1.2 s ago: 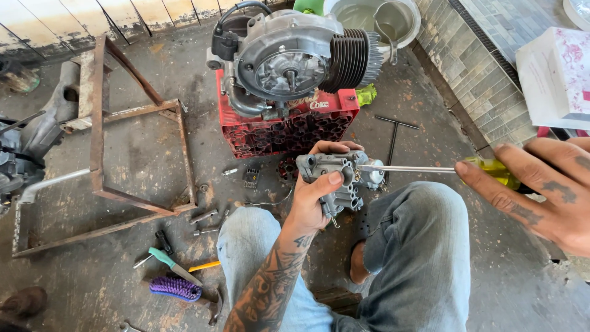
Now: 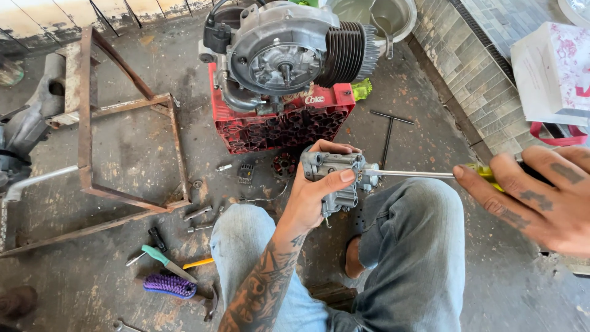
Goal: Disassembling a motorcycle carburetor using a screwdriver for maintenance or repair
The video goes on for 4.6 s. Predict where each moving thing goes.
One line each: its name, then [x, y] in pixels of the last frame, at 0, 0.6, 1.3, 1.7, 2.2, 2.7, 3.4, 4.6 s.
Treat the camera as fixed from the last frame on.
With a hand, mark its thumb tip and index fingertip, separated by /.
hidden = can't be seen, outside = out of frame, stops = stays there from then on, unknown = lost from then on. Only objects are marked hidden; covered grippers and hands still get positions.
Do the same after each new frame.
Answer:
grey metal carburetor: [337, 180] [341, 184] [329, 182] [258, 194] [253, 189] [273, 187] [294, 200] [294, 202]
screwdriver with yellow and black handle: [459, 175] [454, 184] [451, 165] [326, 212] [322, 242] [335, 231] stops
left hand: [348, 178]/[347, 152] [355, 183]/[351, 159] [329, 173]/[332, 158] [229, 172]/[248, 166] [221, 177]/[242, 173] [249, 170]/[262, 174] [278, 182]/[296, 175] [276, 192]/[294, 181]
right hand: [518, 175]/[457, 167] [490, 206]/[460, 168] [478, 181]/[451, 156] [335, 216]/[335, 210] [329, 247]/[320, 238] [322, 200]/[324, 190] [307, 206]/[308, 183] [307, 205]/[305, 181]

